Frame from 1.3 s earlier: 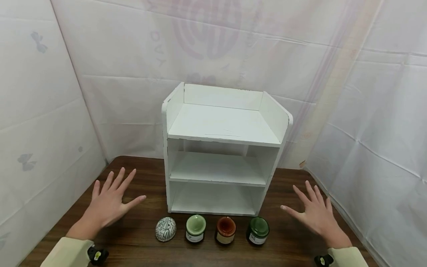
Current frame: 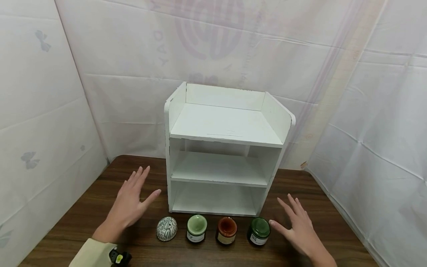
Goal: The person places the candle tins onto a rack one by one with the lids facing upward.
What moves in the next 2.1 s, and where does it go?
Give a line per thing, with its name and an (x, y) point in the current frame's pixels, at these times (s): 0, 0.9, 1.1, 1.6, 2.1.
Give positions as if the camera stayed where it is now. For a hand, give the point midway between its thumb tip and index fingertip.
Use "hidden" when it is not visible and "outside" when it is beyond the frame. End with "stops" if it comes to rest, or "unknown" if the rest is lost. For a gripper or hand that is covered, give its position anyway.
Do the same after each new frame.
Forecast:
left hand: (148, 179) (154, 169) (155, 166) (159, 161) (162, 159)
right hand: (269, 210) (262, 214) (262, 214) (260, 216) (258, 221)

